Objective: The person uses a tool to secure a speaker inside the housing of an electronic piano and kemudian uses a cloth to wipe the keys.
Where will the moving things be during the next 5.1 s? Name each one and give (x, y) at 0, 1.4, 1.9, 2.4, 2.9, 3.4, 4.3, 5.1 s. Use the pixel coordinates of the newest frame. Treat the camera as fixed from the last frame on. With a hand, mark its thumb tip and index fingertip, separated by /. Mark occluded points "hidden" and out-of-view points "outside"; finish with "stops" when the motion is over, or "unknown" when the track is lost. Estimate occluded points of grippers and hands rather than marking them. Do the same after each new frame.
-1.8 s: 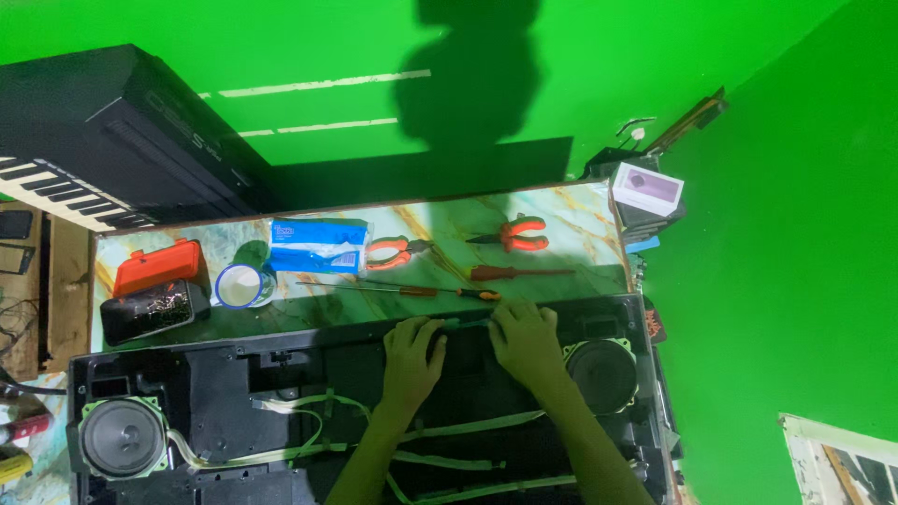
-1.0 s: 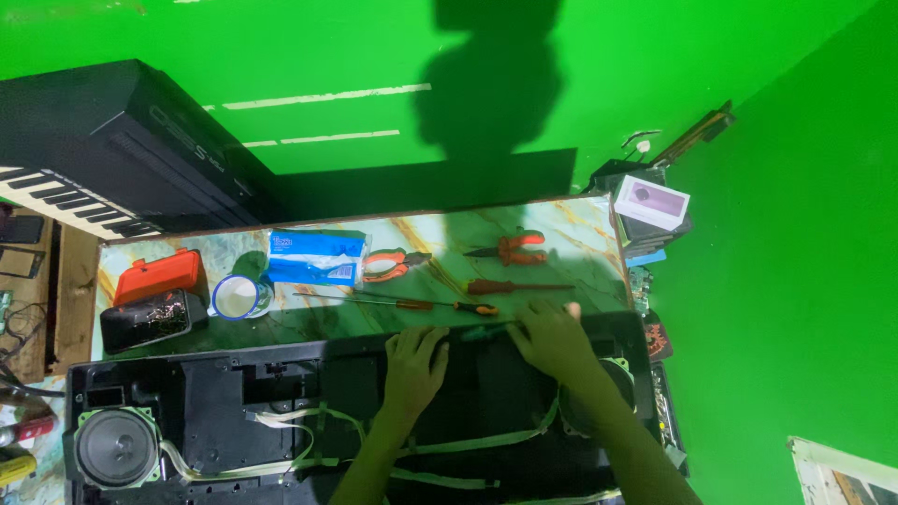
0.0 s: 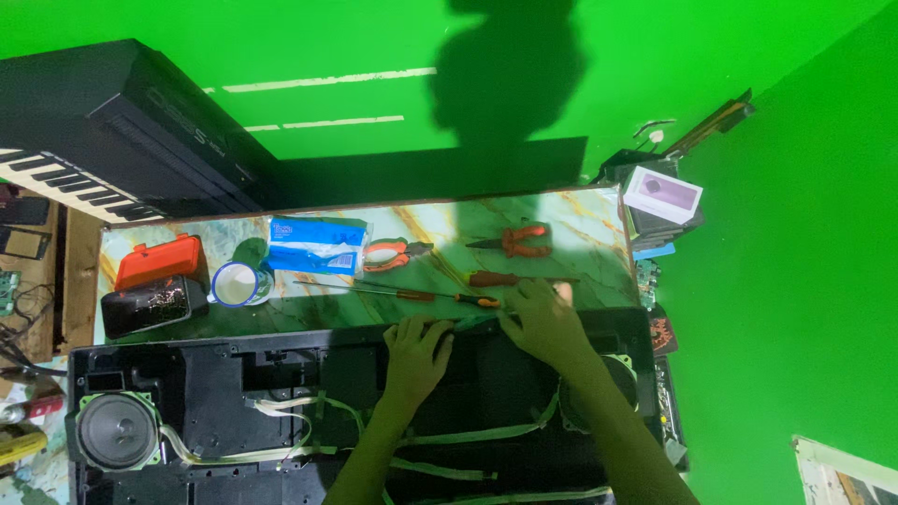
teal toothbrush: (488, 317) (534, 330) (532, 346) (556, 323) (533, 320) (544, 319) (564, 318) (612, 313)
left hand: (450, 339)/(447, 325) (449, 345)/(448, 330) (451, 346)/(451, 329) (461, 348)/(461, 332) (480, 351)/(479, 333) (495, 340)/(494, 324) (521, 336)/(523, 323) (546, 334)/(550, 318)
right hand: (503, 316)/(514, 304) (546, 332)/(552, 308) (540, 344)/(550, 329) (562, 324)/(583, 324) (545, 328)/(553, 312) (579, 316)/(593, 306) (575, 320)/(589, 312) (615, 314)/(631, 298)

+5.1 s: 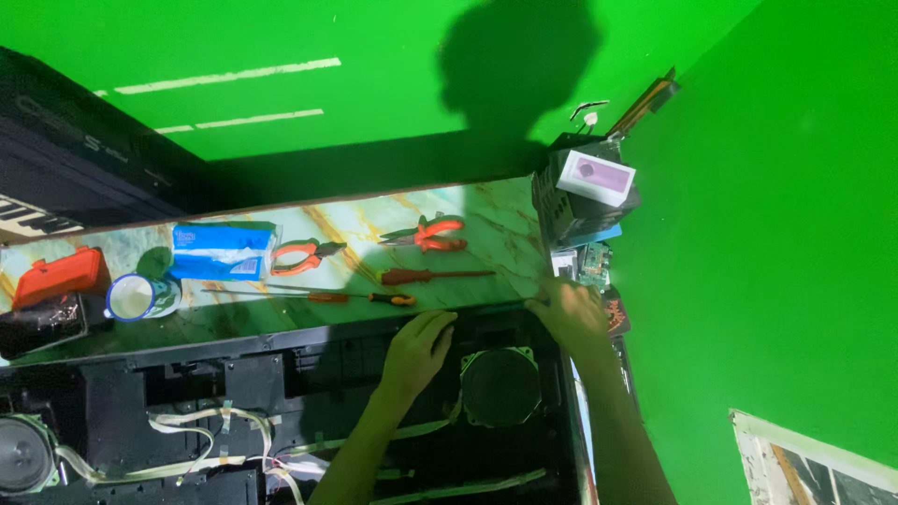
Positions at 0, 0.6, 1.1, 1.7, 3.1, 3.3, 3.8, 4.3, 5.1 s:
teal toothbrush: (525, 303) (557, 309) (569, 312) (573, 338) (552, 371) (549, 387) (534, 413) (513, 417) (522, 419)
left hand: (450, 330)/(452, 314) (469, 319)/(471, 307) (476, 317)/(480, 302) (488, 315)/(491, 305) (531, 343)/(531, 332) (530, 365)/(533, 350) (526, 419)/(532, 399) (497, 448)/(505, 424) (491, 464)/(491, 437)
right hand: (527, 304)/(544, 287) (559, 314)/(579, 324) (574, 316)/(581, 317) (583, 347)/(582, 334) (556, 395)/(563, 380) (544, 419)/(555, 409) (526, 445)/(541, 434) (516, 450)/(525, 443) (526, 457)/(536, 449)

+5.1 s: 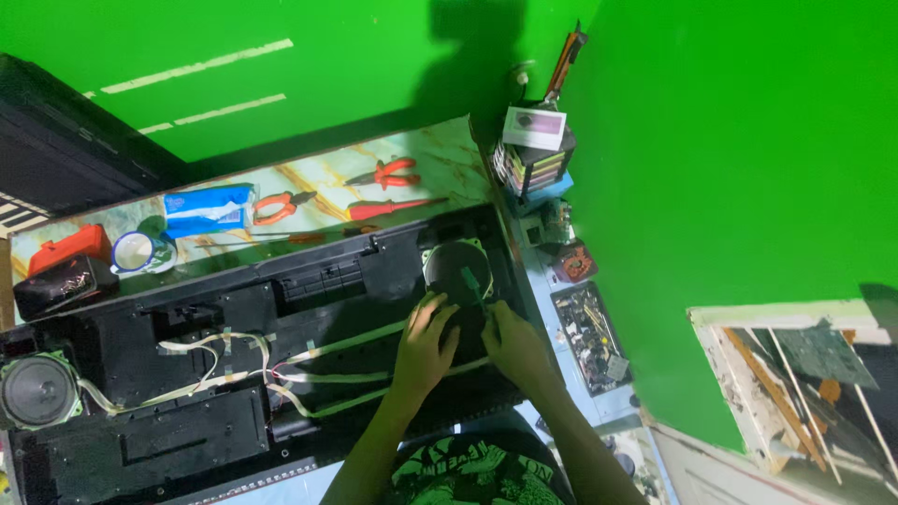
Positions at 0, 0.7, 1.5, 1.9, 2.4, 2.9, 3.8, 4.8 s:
teal toothbrush: (481, 299) (480, 273) (467, 218) (444, 240) (447, 233) (446, 238) (459, 248) (460, 228)
left hand: (457, 330)/(453, 307) (454, 276)/(453, 260) (429, 247)/(430, 228) stops
right hand: (489, 328)/(496, 322) (494, 284)/(491, 271) (470, 220)/(467, 208) (447, 236)/(436, 232) (452, 235)/(441, 223) (451, 237)/(436, 225) (467, 248)/(449, 234) (448, 230)/(452, 227)

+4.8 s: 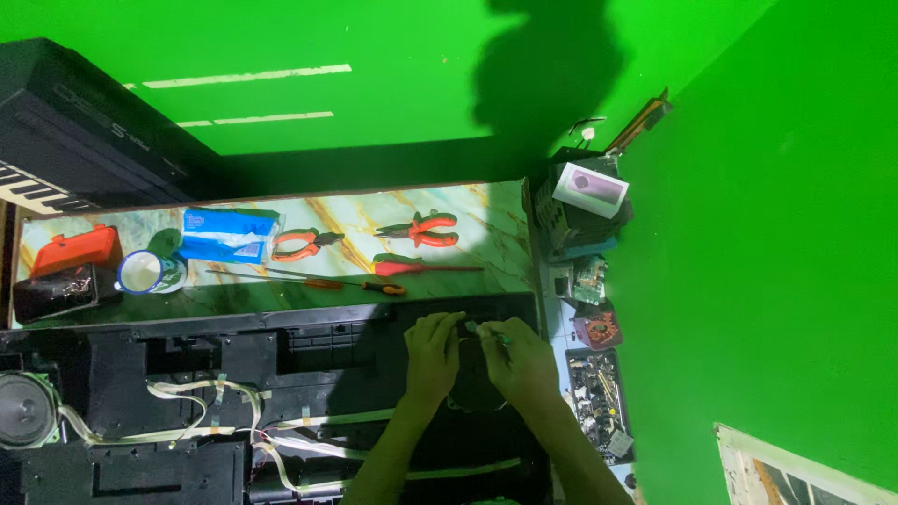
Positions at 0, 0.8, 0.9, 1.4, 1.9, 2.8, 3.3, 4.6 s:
teal toothbrush: (494, 335) (478, 329) (491, 329) (493, 337) (495, 330) (482, 356) (497, 332) (491, 340)
right hand: (480, 335)/(485, 331) (470, 336)/(480, 328) (486, 333)/(494, 329) (487, 335)/(491, 327) (486, 333)/(493, 329) (470, 352)/(477, 349) (492, 332)/(491, 320) (479, 336)/(482, 332)

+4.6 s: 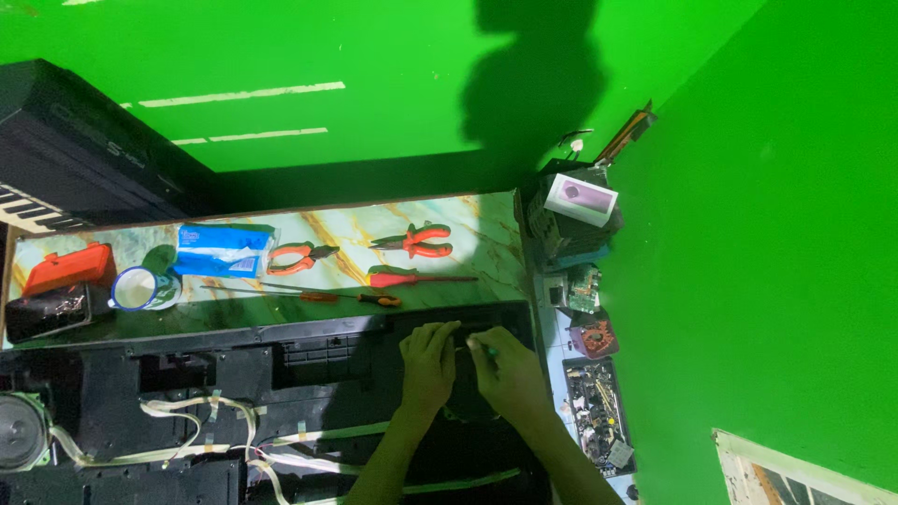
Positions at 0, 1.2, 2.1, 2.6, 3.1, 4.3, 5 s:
right hand: (474, 344)/(476, 340) (471, 343)/(472, 333) (483, 348)/(486, 336) (487, 353)/(485, 341) (493, 346)/(498, 341) (471, 351)/(480, 345) (475, 337)/(483, 334)

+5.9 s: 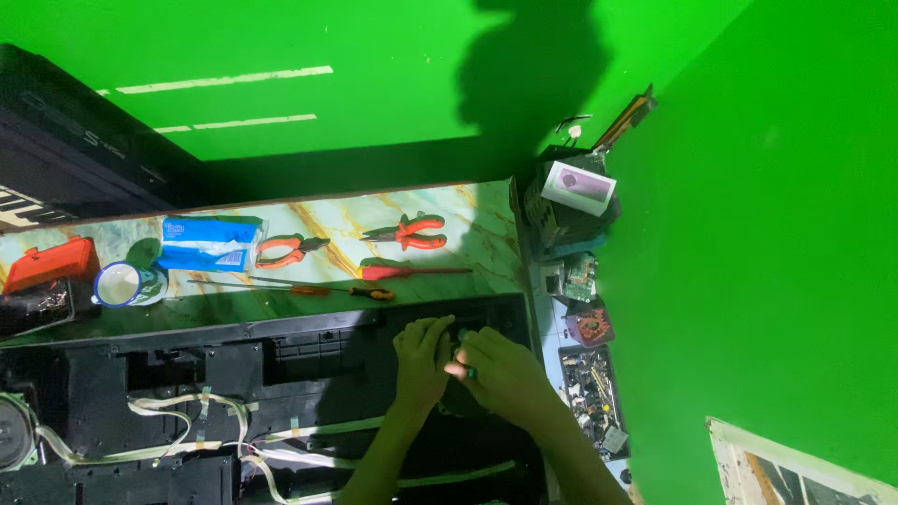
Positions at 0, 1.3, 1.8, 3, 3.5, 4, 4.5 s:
teal toothbrush: (467, 368) (456, 348) (460, 353) (470, 333) (479, 341) (475, 359) (487, 390)
left hand: (448, 340)/(450, 317) (458, 350)/(457, 322) (454, 342)/(455, 321) (452, 342)/(453, 324) (454, 342)/(457, 326) (454, 346)/(456, 325) (447, 384)/(439, 355)
right hand: (452, 371)/(465, 360) (457, 378)/(455, 365) (446, 349)/(449, 340) (455, 333)/(474, 330) (461, 339)/(478, 339) (456, 363)/(471, 355) (490, 422)/(498, 415)

